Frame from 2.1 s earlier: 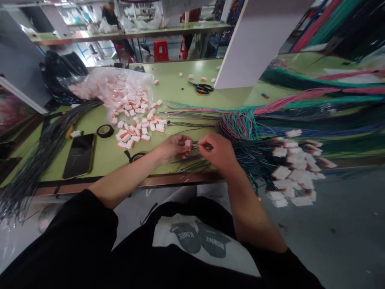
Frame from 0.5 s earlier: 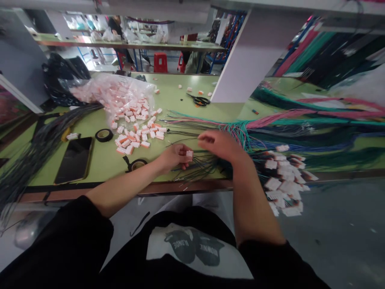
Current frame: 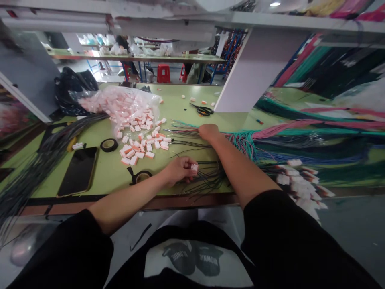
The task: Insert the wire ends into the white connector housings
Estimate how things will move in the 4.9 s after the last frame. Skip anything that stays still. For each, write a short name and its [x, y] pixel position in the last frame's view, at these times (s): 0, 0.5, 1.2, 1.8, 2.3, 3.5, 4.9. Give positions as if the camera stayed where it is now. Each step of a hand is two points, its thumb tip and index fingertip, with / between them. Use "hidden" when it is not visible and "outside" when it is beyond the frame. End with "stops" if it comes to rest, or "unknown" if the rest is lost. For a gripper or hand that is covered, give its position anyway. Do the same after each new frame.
white connector housing: [194, 168] [194, 166] [193, 165] [192, 165] [190, 159] stops
dark green wire: hidden [197, 126] [194, 117] [190, 112] [197, 151] [197, 161] hidden
left hand: [197, 173]/[195, 167] [197, 173]/[196, 166] [198, 171]/[194, 165] [196, 170]/[193, 164] [197, 164]/[192, 155] [199, 167]/[196, 160] [196, 165]/[193, 159]
right hand: [201, 132]/[200, 132] [200, 129]/[200, 127] [200, 124]/[201, 129] [197, 120]/[195, 121] [203, 154]/[201, 156] [197, 161]/[197, 164] [207, 120]/[205, 122]

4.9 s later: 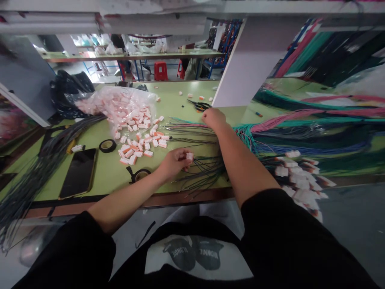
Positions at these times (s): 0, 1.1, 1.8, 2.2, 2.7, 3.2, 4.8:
white connector housing: [189, 157] [186, 153] stops
thin colored wire: [200, 117] [190, 119] [191, 145] [190, 148] [190, 149] [188, 151] hidden
left hand: [194, 161]/[191, 156] [190, 158]/[188, 151] [187, 154]/[185, 148] [187, 155]/[185, 148] [189, 155]/[186, 149] [188, 158]/[189, 152] [187, 156]/[186, 150]
right hand: [204, 117]/[203, 118] [193, 119]/[192, 120] [194, 147]/[193, 147] [194, 147]/[192, 148] [193, 149]/[192, 151] [189, 150]/[188, 152] unknown

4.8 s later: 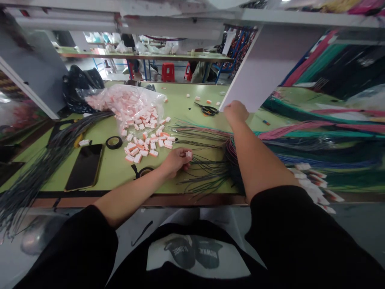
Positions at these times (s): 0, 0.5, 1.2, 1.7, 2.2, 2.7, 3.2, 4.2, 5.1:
white connector housing: [189, 154] [188, 152] [188, 151] [188, 152] [189, 152] [194, 147] [216, 145] [270, 140] [254, 132]
thin pink wire: hidden [189, 133] [195, 149] [193, 151] [193, 152] hidden hidden hidden hidden
left hand: [192, 158]/[192, 153] [192, 154]/[190, 148] [193, 153]/[190, 149] [195, 153]/[192, 152] [196, 153]/[193, 152] [198, 150]/[193, 142] [195, 164]/[201, 158] [249, 155]/[245, 151] [237, 149]/[237, 151]

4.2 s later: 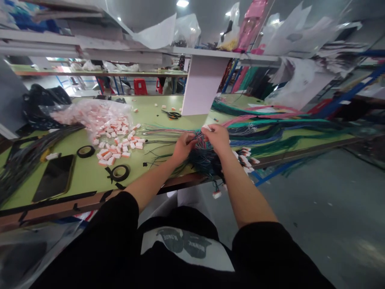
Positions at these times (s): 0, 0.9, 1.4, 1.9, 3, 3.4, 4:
white connector housing: [206, 128] [196, 124] [187, 123] hidden [191, 122] [192, 123] [195, 125]
black tape roll: [120, 173] [120, 173] [117, 170] [191, 136] [197, 141] hidden hidden
left hand: [197, 140]/[194, 138] [190, 138]/[190, 140] [184, 136]/[182, 137] unknown
right hand: [202, 128]/[202, 133] [192, 126]/[192, 121] [120, 174]/[121, 175] [194, 140]/[190, 137] [192, 136]/[191, 138] [194, 134]/[194, 136] [192, 126]/[193, 130]

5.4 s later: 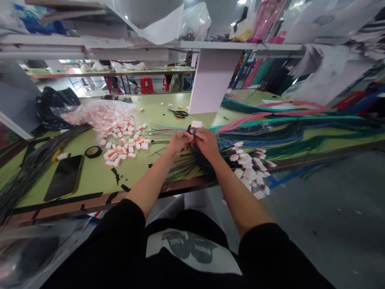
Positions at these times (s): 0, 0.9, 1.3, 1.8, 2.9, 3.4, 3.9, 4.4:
white connector housing: [196, 124] [205, 127] [196, 124] [190, 125] [238, 144] [238, 149] [228, 142] [228, 142]
left hand: [195, 135]/[189, 137] [200, 142]/[196, 139] [194, 137]/[197, 137] [190, 134]/[188, 140] [222, 149]/[219, 155] [219, 153]/[222, 154] [181, 144]/[190, 141] [133, 134]/[138, 129]
right hand: [193, 135]/[188, 140] [198, 131]/[202, 138] [196, 138]/[192, 130] [193, 137]/[191, 140] [197, 194]/[191, 195] [203, 196]/[195, 195] [192, 189]/[183, 186] [128, 183]/[116, 171]

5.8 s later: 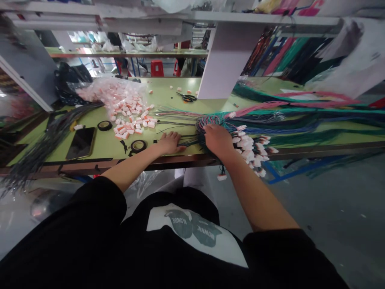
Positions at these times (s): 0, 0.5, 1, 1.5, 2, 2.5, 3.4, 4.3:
white connector housing: hidden hidden hidden [118, 134] [159, 131] [175, 131] [176, 132] [172, 140]
thin black wire: hidden hidden hidden hidden [174, 140] [181, 135] stops
left hand: [184, 146]/[180, 136] [171, 142]/[172, 135] [129, 132]/[129, 131] [120, 138]/[120, 136] [163, 137]/[164, 128] [175, 134]/[178, 128] [178, 136]/[179, 131] [173, 144]/[176, 140]
right hand: [206, 134]/[204, 131] [197, 144]/[194, 147] [193, 144]/[193, 147] [181, 148]/[178, 149] [178, 140]/[177, 139] [184, 137]/[184, 140] stops

